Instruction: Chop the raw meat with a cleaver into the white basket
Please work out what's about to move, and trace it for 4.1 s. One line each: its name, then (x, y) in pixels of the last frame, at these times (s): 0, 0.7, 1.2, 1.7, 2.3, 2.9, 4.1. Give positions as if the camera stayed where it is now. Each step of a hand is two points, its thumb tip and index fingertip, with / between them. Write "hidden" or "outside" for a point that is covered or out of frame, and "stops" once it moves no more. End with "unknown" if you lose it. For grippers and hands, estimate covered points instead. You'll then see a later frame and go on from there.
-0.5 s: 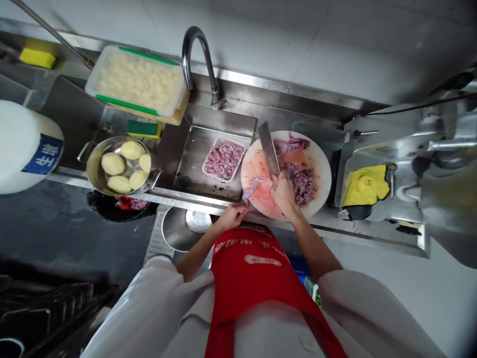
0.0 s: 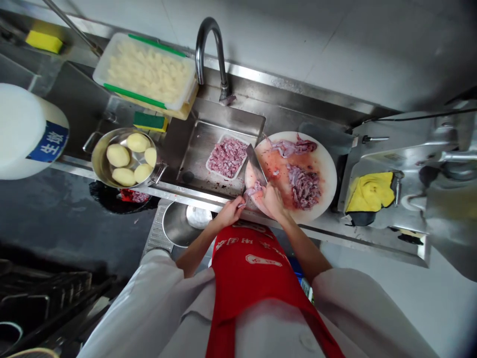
steel cleaver: (256, 166) (292, 145) (291, 147) (273, 162) (261, 175) (258, 169) (312, 206)
strip of raw meat: (252, 191) (264, 189) (262, 189) (261, 191) (254, 194) (259, 189) hidden
left hand: (243, 205)/(243, 206) (253, 201)/(251, 205) (249, 201)/(249, 201) (251, 201)/(249, 202) (249, 198)/(248, 199) (257, 192)/(259, 191) (256, 150)/(255, 147)
right hand: (265, 186)/(266, 187) (295, 178)/(299, 174) (288, 182)/(291, 181) (274, 191)/(278, 189) (265, 198)/(268, 197) (262, 192)/(266, 190) (307, 226)/(306, 227)

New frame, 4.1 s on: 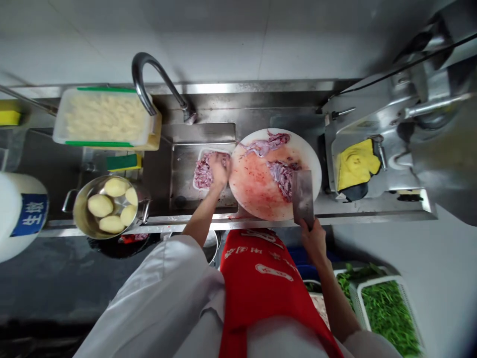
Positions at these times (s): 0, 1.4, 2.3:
steel cleaver: (303, 198) (271, 190) (273, 190)
left hand: (232, 159)/(232, 156) (246, 182)/(248, 180) unknown
right hand: (302, 220)/(304, 220) (281, 210)/(282, 207) (283, 211)/(284, 209)

